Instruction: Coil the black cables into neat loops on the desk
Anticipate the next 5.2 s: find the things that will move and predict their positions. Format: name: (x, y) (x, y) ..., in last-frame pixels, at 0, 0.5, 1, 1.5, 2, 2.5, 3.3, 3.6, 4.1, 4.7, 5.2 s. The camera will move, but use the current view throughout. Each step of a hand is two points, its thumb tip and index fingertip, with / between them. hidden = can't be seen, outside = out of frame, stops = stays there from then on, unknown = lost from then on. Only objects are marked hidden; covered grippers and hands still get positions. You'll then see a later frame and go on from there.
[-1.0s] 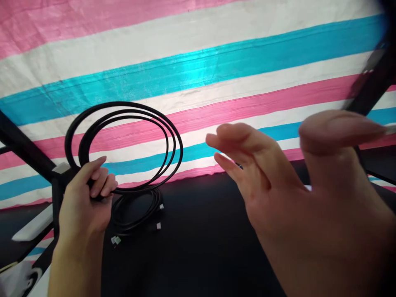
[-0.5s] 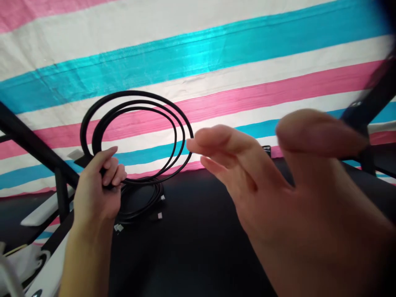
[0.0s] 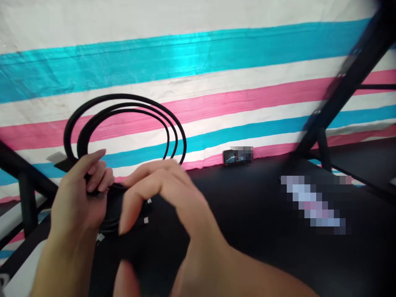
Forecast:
black HDMI cable: (125, 139) (173, 152) (169, 166) (173, 170) (173, 172) (191, 189) (173, 187) (183, 204) (189, 205) (190, 207) (188, 204)
left hand: (108, 153)/(86, 174) (146, 154)/(134, 189) (115, 149)/(128, 184) (124, 147)/(134, 177) (128, 150)/(132, 177) (163, 163)/(155, 191) (151, 189)/(140, 213) (168, 200)/(174, 224) (171, 207)/(187, 218) (187, 222)/(194, 236) (183, 210)/(185, 226)
right hand: (139, 215)/(133, 197) (203, 126)/(202, 118) (208, 118)/(205, 148) (205, 121)/(201, 147) (202, 125)/(189, 122) (179, 156)/(182, 155) (193, 165)/(191, 173) (197, 193)/(195, 197) (203, 193)/(198, 186) (202, 196)/(199, 189) (198, 202)/(196, 188)

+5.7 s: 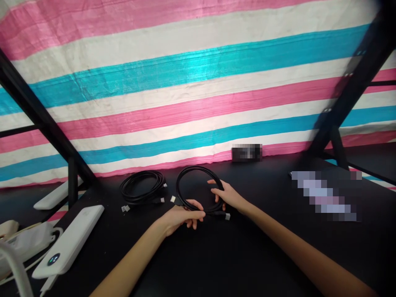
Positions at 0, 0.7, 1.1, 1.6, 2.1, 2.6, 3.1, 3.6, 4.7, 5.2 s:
black HDMI cable: (200, 191) (197, 187) (199, 182) (202, 187) (203, 186) (205, 182) (203, 184) (202, 184) (202, 183) (203, 177)
left hand: (206, 212)/(202, 211) (204, 205)/(206, 201) (195, 192)/(201, 197) (195, 192)/(204, 209) (196, 191)/(198, 211) (192, 189)/(195, 205) (191, 190)/(195, 203) (198, 201)/(202, 203) (196, 200)/(201, 201) (193, 197)/(197, 198)
right hand: (212, 190)/(208, 182) (208, 190)/(207, 182) (211, 185)/(210, 175) (215, 184)/(213, 177) (218, 179)/(217, 181) (218, 180)/(217, 174) (209, 187)/(209, 177) (205, 198)/(200, 198) (207, 200)/(207, 203) (210, 194)/(205, 192)

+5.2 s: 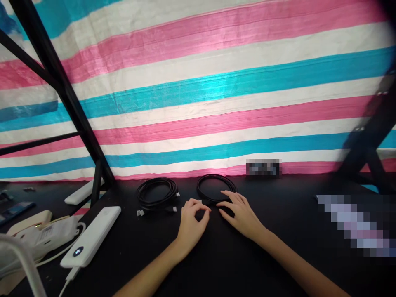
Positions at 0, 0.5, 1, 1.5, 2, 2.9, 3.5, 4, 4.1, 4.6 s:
black HDMI cable: (157, 192) (157, 192) (156, 191) (152, 186) (151, 186) (200, 206) (205, 197) (208, 200) (210, 202) (213, 207)
left hand: (206, 210)/(210, 212) (176, 193)/(170, 189) (176, 191)/(169, 195) (170, 184)/(166, 186) (161, 181)/(158, 180) (210, 232)/(221, 224) (189, 200)/(186, 192) (189, 193)/(182, 180) (189, 192)/(185, 184) (192, 194)/(186, 213)
right hand: (223, 209)/(217, 206) (224, 204)/(220, 206) (223, 205)/(219, 208) (223, 206)/(219, 209) (222, 208)/(220, 213) (224, 204)/(215, 203) (227, 197)/(220, 195) (233, 193)/(224, 193) (233, 192)/(225, 191) (230, 192)/(223, 194)

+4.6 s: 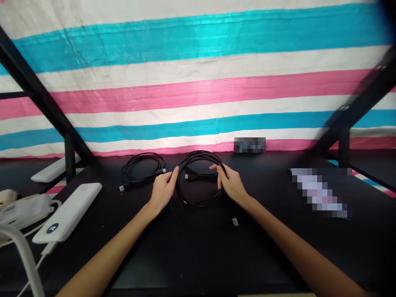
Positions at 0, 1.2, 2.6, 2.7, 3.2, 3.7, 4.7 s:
black HDMI cable: (199, 181) (197, 170) (178, 172) (180, 173) (185, 134) (171, 112) (192, 145)
left hand: (178, 169)/(172, 187) (156, 157)/(159, 163) (174, 145)/(163, 158) (174, 147)/(163, 158) (143, 119)/(141, 131) (70, 92)/(89, 113) (188, 117)/(173, 125)
right hand: (217, 166)/(210, 168) (230, 154)/(221, 161) (182, 147)/(185, 153) (185, 149)/(187, 154) (213, 121)/(213, 127) (251, 103)/(244, 108) (205, 111)/(200, 119)

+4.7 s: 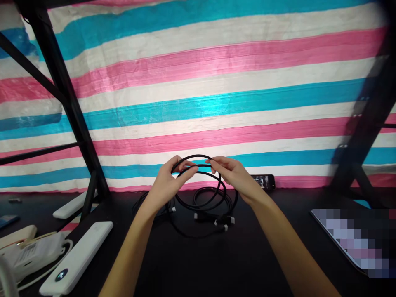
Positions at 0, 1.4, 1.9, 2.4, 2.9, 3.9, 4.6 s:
black HDMI cable: (200, 188) (216, 201) (223, 174) (214, 177) (212, 168) (239, 184) (202, 180)
left hand: (196, 166)/(185, 172) (199, 175)/(183, 185) (151, 146)/(153, 158) (122, 137)/(126, 156) (127, 139)/(131, 157) (159, 155)/(152, 175) (107, 136)/(114, 163)
right hand: (209, 160)/(205, 165) (203, 167)/(204, 177) (260, 136)/(257, 144) (245, 150)/(255, 167) (254, 146)/(251, 146) (302, 134)/(284, 131) (239, 155)/(236, 149)

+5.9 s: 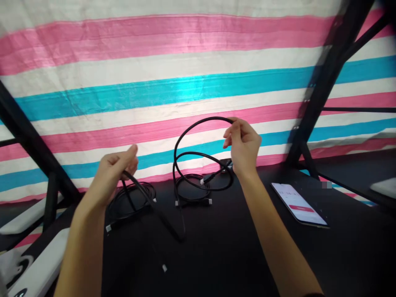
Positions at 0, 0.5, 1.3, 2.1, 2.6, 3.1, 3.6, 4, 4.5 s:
black HDMI cable: (192, 172) (197, 174) (162, 153) (173, 172) (188, 169) (183, 172) (186, 148) (185, 175) (189, 182)
left hand: (137, 146)/(126, 170) (176, 170)/(176, 178) (102, 136)/(103, 149) (151, 145)/(150, 154) (130, 142)/(143, 140) (162, 152)/(151, 142) (165, 147)/(165, 161) (166, 153)/(162, 167) (177, 166)/(174, 175)
right hand: (233, 120)/(224, 120) (233, 116)/(223, 128) (272, 108)/(271, 117) (188, 147)/(187, 160) (204, 131)/(199, 148) (183, 148)/(181, 163) (211, 124)/(214, 147) (190, 144)/(188, 145) (191, 144)/(187, 153)

